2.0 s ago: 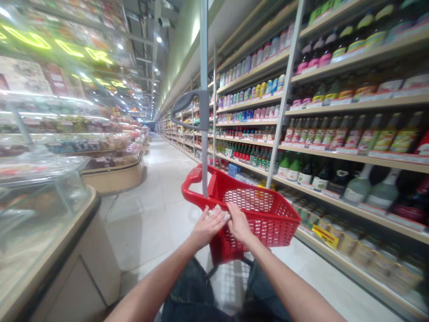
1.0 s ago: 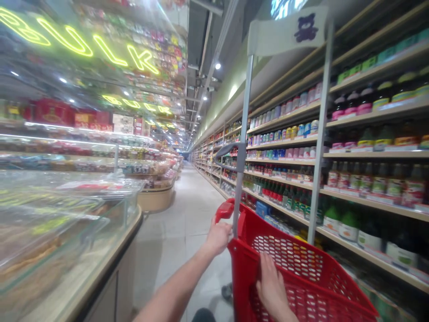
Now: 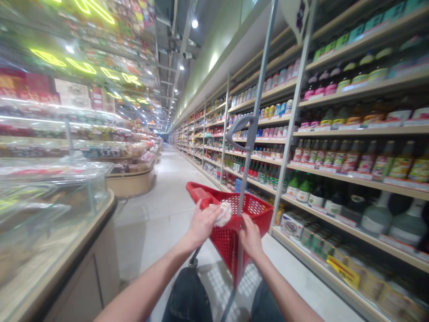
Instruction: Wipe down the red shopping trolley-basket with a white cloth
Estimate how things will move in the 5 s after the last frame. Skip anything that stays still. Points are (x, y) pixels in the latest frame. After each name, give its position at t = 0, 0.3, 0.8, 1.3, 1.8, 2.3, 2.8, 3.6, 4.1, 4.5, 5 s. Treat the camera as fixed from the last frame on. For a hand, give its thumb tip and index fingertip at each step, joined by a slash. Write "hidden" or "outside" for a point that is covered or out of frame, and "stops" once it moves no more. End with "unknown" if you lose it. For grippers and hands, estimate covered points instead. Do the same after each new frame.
red shopping trolley-basket: (235, 222) (228, 220) (220, 218) (218, 218) (220, 221) (230, 223) (235, 222) (239, 223) stops
white cloth: (223, 213) (227, 214) (216, 205) (211, 202) (204, 199) (217, 201) (218, 202) (218, 200) (219, 200) (229, 204) (226, 203)
left hand: (214, 216)/(223, 210) (219, 220)/(229, 212) (215, 216)/(223, 208) (209, 213)/(217, 204) (203, 208)/(211, 199) (214, 210)/(222, 202) (210, 213)/(218, 204) (213, 210)/(221, 202) (215, 209)/(223, 201) (223, 213)/(232, 204) (219, 213)/(228, 204)
right hand: (244, 230)/(240, 214) (238, 229)/(236, 211) (234, 226)/(233, 211) (236, 221)/(232, 214) (234, 221)/(230, 216) (251, 225)/(248, 215) (253, 226)/(250, 215) (262, 228)/(257, 215) stops

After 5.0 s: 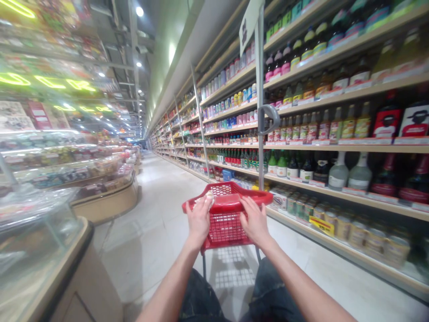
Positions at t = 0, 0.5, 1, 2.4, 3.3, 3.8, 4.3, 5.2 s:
white cloth: (208, 199) (206, 197) (205, 197) (250, 195) (240, 199) (251, 195) (249, 198) (241, 195)
left hand: (203, 210)/(210, 199) (204, 208)/(210, 198) (204, 209)/(210, 197) (215, 215)/(210, 201) (207, 212)/(205, 203) stops
right hand: (244, 213)/(238, 200) (243, 213)/(239, 201) (241, 215)/(237, 201) (251, 202)/(246, 192) (249, 206)/(240, 198) (259, 201)/(254, 190) (250, 210)/(246, 203) (242, 205)/(238, 199)

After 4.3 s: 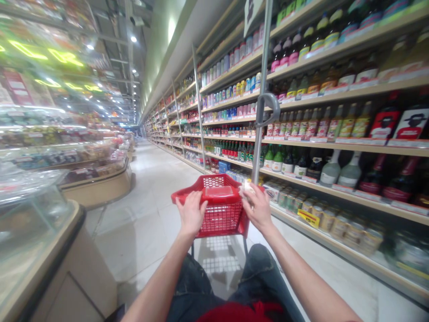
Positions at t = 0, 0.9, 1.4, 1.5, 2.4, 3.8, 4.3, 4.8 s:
white cloth: (247, 189) (239, 185) (220, 187) (237, 184) (222, 187) (223, 187) (239, 185) (226, 183)
right hand: (246, 200)/(243, 193) (239, 195)/(236, 189) (225, 199)/(221, 190) (237, 194)/(233, 187) (223, 205)/(220, 193) (226, 201)/(221, 194) (243, 189)/(238, 178) (229, 188)/(226, 178)

